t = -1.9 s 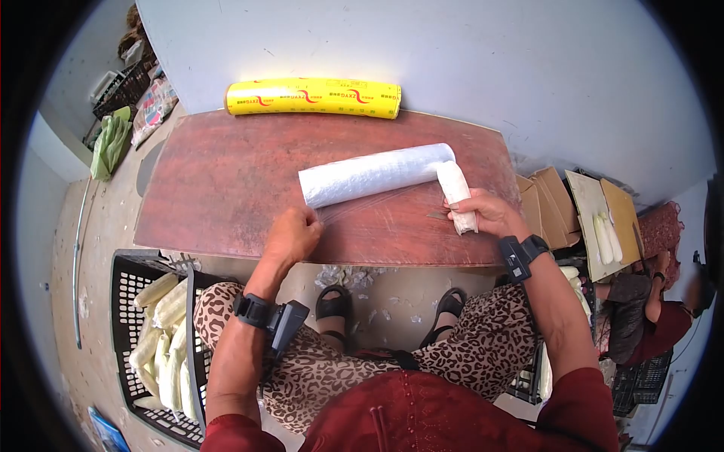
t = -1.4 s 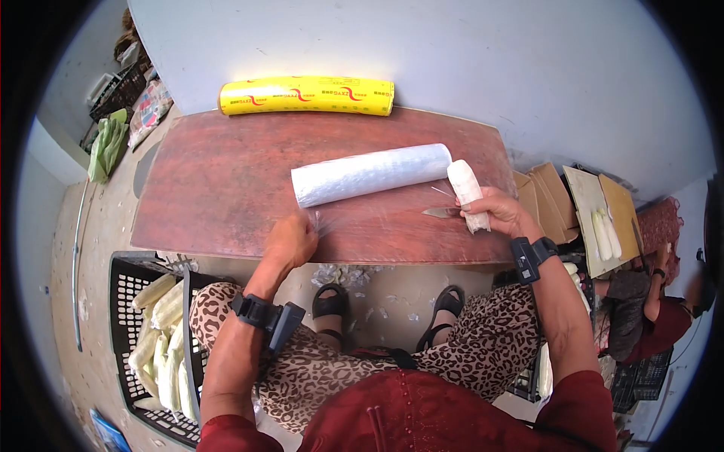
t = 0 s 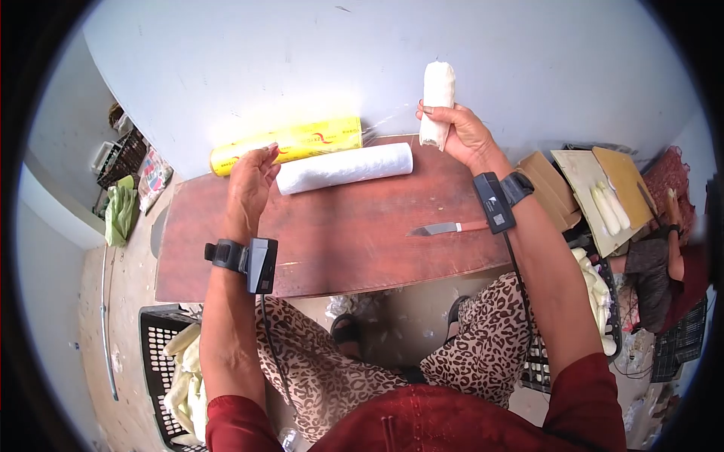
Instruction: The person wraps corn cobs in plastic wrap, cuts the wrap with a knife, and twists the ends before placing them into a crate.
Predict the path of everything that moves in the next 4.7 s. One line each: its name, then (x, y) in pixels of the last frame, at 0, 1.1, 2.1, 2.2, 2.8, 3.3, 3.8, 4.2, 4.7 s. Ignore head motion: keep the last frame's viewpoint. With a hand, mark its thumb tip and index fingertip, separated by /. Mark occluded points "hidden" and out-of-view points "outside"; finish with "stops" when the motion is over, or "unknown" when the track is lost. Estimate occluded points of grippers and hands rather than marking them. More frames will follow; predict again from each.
husked white corn cob: (437, 104) (440, 192) (428, 294) (428, 295) (433, 299) (444, 309) (447, 308) (448, 310) (367, 264)
white roll of clear plastic wrap: (345, 167) (339, 220) stops
left hand: (265, 150)/(268, 144) (301, 281)/(301, 288) (292, 291)/(289, 293) (292, 291)/(291, 291) (294, 291)/(290, 292) (291, 293)/(288, 293) (300, 303)/(289, 285) (386, 306)/(387, 264) (389, 313)/(393, 276)
right hand: (429, 110)/(420, 102) (435, 209)/(424, 192) (445, 302)/(429, 289) (444, 301)/(428, 288) (452, 298)/(442, 289) (463, 305)/(453, 299) (463, 306)/(453, 300) (464, 304)/(452, 300) (388, 280)/(382, 257)

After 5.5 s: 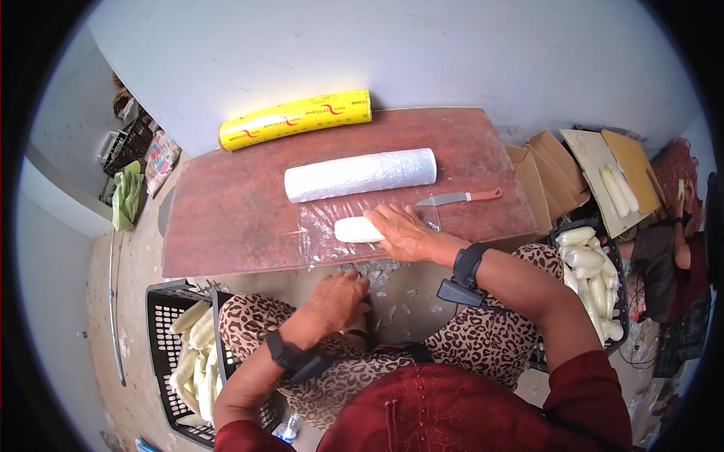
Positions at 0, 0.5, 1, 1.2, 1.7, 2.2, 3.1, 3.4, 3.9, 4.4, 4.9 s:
left hand: (362, 307)/(361, 289) (311, 257)/(303, 247) (306, 263)/(298, 253) (304, 264)/(295, 256) (304, 259)/(293, 255) (298, 259)/(293, 256) (338, 256)/(347, 228) (341, 257)/(347, 230) (346, 264)/(349, 227) stops
right hand: (384, 244)/(369, 216) (387, 246)/(368, 219) (381, 239)/(364, 209) (385, 241)/(365, 214) (390, 240)/(365, 220) (381, 236)/(359, 215) (402, 264)/(394, 241) (406, 255)/(404, 251) (413, 256)/(411, 250) (422, 251)/(420, 249) (436, 255)/(428, 237)

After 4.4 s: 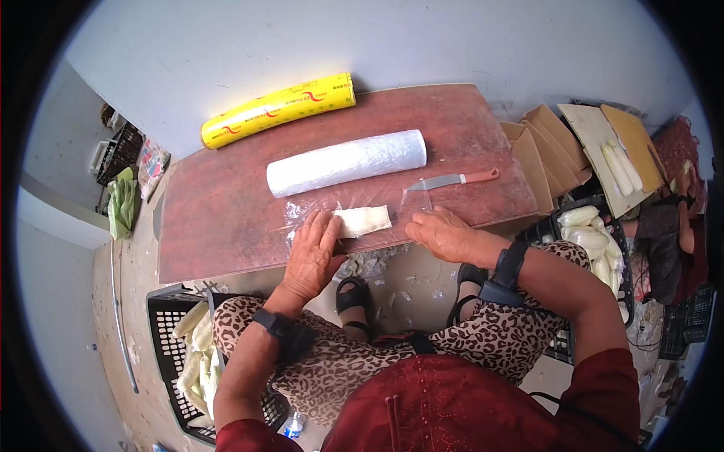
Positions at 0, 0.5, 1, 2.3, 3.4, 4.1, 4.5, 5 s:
left hand: (340, 260)/(337, 218) (341, 259)/(337, 217) (340, 259)/(336, 217) (337, 231)/(336, 208) (318, 220)/(318, 210) (304, 232)/(298, 231) (303, 216)/(286, 205) (285, 233)/(281, 233)
right hand: (421, 239)/(418, 236) (435, 242)/(426, 224) (436, 228)/(436, 226) (431, 179)/(433, 180) (372, 230)/(356, 206) (371, 226)/(361, 209) stops

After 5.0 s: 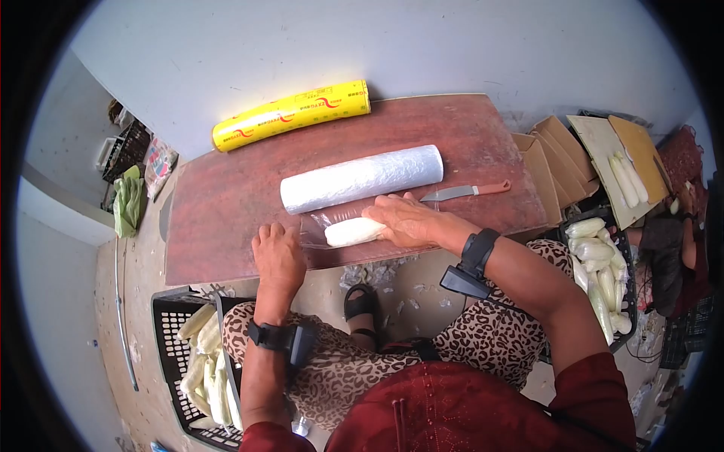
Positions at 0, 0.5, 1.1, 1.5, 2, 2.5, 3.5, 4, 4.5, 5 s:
husked white corn cob: (359, 231) (359, 231) (367, 232) (369, 227) (360, 227) (360, 229) (372, 227) (376, 222) (377, 221) (380, 228)
white roll of clear plastic wrap: (362, 177) (362, 177) (362, 177) (362, 180) (363, 180) (363, 180) (364, 184) (364, 185) (359, 177) (351, 156)
left hand: (296, 242)/(291, 241) (306, 225)/(290, 205) (347, 247)/(348, 226) (346, 234)/(348, 226) (346, 227)/(350, 225) (315, 220)/(313, 213) (381, 247)/(368, 214) (384, 240)/(366, 208) (384, 239)/(366, 207) (384, 244)/(370, 218)
right hand: (383, 237)/(372, 221) (384, 236)/(372, 220) (383, 234)/(376, 222) (402, 193)/(400, 189) (373, 241)/(364, 221) (379, 238)/(370, 218) (379, 221)/(375, 211) (371, 195)/(366, 172) (359, 189)/(362, 185) (364, 182)/(342, 155)

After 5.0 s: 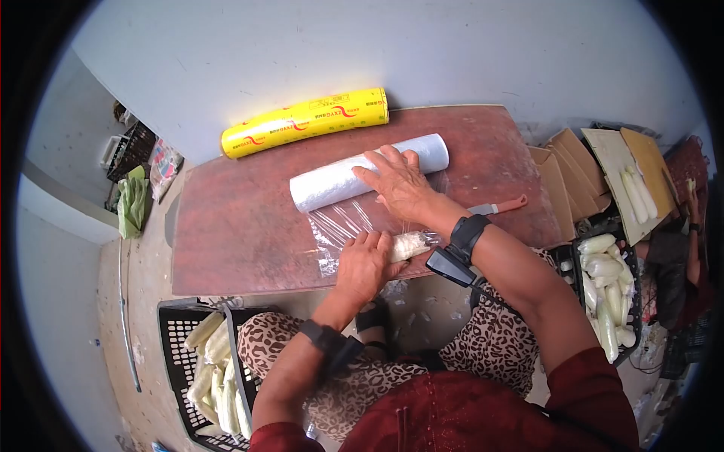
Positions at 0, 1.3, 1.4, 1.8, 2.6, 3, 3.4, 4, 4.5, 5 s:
husked white corn cob: (397, 247) (394, 254) (395, 254) (394, 254) (391, 257) (391, 259) (385, 257) (380, 257) (380, 258) (390, 257)
white roll of clear plastic wrap: (369, 172) (378, 160) stops
left hand: (401, 264)/(388, 238) (400, 274)/(386, 247) (399, 274)/(385, 248) (394, 274)/(383, 248) (392, 275)/(382, 249) (394, 275)/(381, 249) (379, 278)/(366, 247) (337, 269)/(328, 263) (362, 261)/(362, 238) (394, 277)/(379, 245)
right hand: (382, 199)/(359, 171) (384, 184)/(383, 170) (393, 199)/(394, 186) (433, 237)/(435, 229) (463, 227)/(463, 220) (400, 268)/(400, 250) (408, 272)/(404, 249) (412, 275)/(413, 250) stops

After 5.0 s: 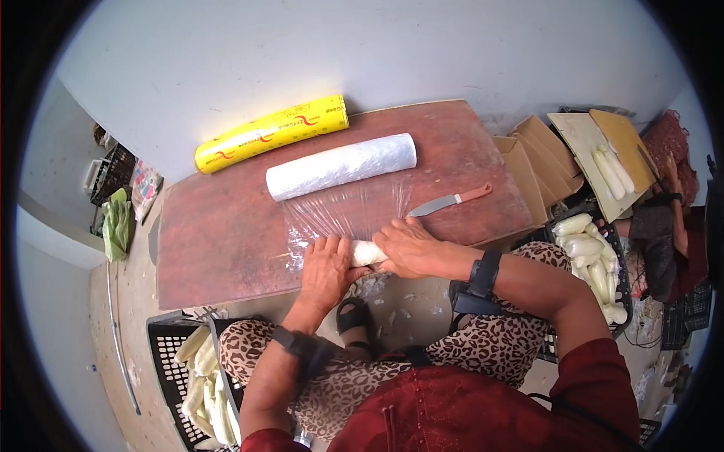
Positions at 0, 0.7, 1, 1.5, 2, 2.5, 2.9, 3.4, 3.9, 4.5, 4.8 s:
knife with red handle: (452, 200) (452, 200) (452, 200) (451, 199) (462, 200) (473, 191) (421, 188) (325, 226) (321, 234) (346, 226) (419, 210)
left hand: (365, 272)/(348, 242) (364, 272)/(350, 241) (364, 273)/(351, 241) (360, 273)/(351, 241) (357, 273)/(346, 240) stops
right hand: (385, 266)/(385, 246) (427, 242)/(415, 231) (421, 243)/(419, 240) (458, 230)/(456, 223) (482, 202)/(480, 194) (498, 197)/(491, 192) (447, 202)/(438, 190) (350, 225)/(344, 222) (349, 232)/(341, 228) (373, 225)/(364, 220) (445, 210)/(435, 205)

